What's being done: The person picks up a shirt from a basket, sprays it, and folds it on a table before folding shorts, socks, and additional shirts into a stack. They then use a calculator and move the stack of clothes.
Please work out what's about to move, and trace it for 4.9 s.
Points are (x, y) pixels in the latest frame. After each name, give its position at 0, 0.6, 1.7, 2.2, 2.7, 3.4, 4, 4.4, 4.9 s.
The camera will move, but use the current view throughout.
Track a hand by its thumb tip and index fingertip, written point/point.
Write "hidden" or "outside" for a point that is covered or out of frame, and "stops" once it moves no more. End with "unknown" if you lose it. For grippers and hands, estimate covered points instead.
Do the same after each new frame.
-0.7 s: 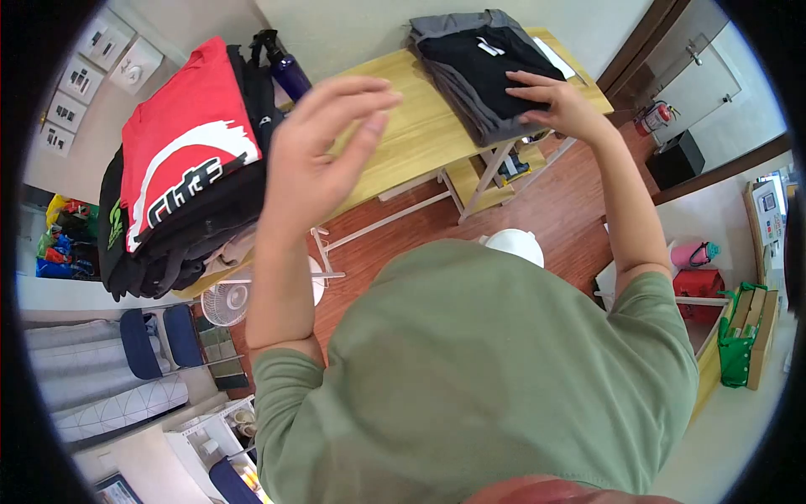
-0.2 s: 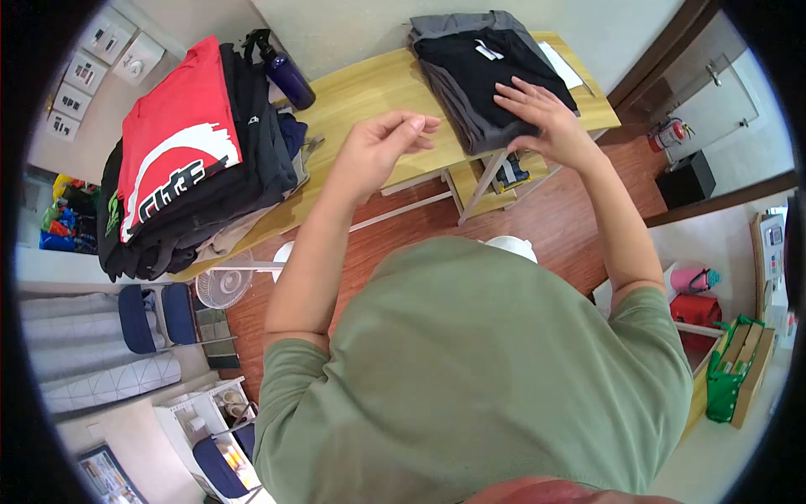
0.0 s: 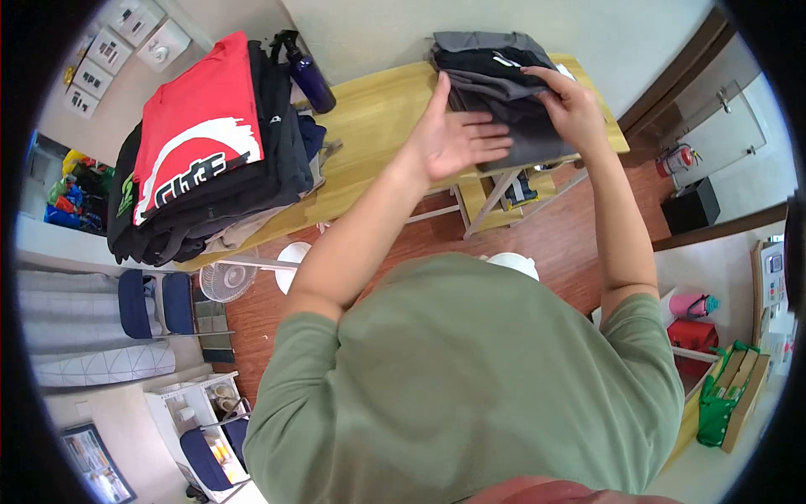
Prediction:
folded black and gray shirts: (494, 67) (383, 89) (131, 192) (127, 222) stops
folded gray garment bundle: (523, 123) (523, 123) (523, 123) (507, 97) (507, 84) (121, 163) (157, 161) (143, 146) (143, 146)
dark blue spray bottle: (310, 79) (310, 79) (310, 79) (310, 79) (310, 79) (310, 79) (310, 79) (310, 79) (327, 123)
left hand: (458, 81)/(497, 115) (266, 89)/(299, 72) (120, 159)/(123, 135) (436, 51)/(426, 57) (445, 26)/(446, 16) (76, 199)/(75, 190) (111, 139)/(129, 128) (94, 141)/(101, 121) (120, 292)/(119, 285)
right hand: (537, 100)/(528, 77) (520, 66)/(467, 62) (207, 124)/(219, 106) (531, 134)/(546, 142) (557, 138)/(564, 123) (145, 92)/(161, 44) (120, 144)/(134, 116) (299, 55)/(338, 25) (315, 81)/(320, 67)

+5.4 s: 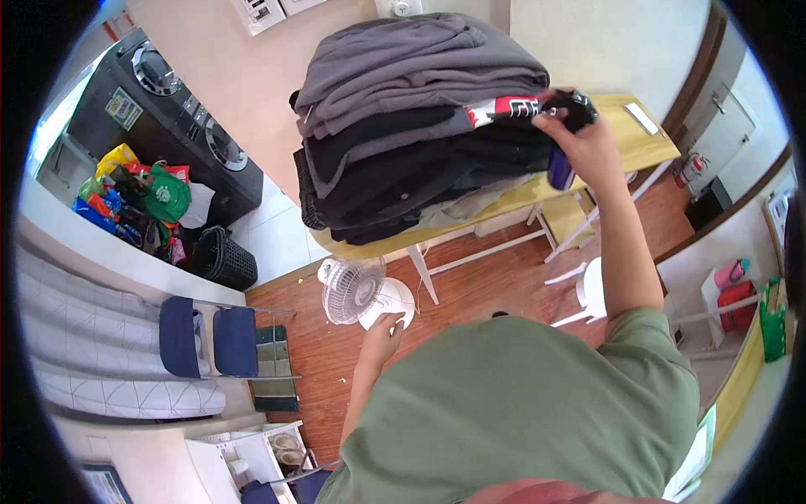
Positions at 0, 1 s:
dark blue spray bottle: (564, 149) (526, 278)
left hand: (401, 325)/(402, 316) (434, 347)/(435, 327)
right hand: (536, 123)/(544, 98) (505, 238)/(519, 225)

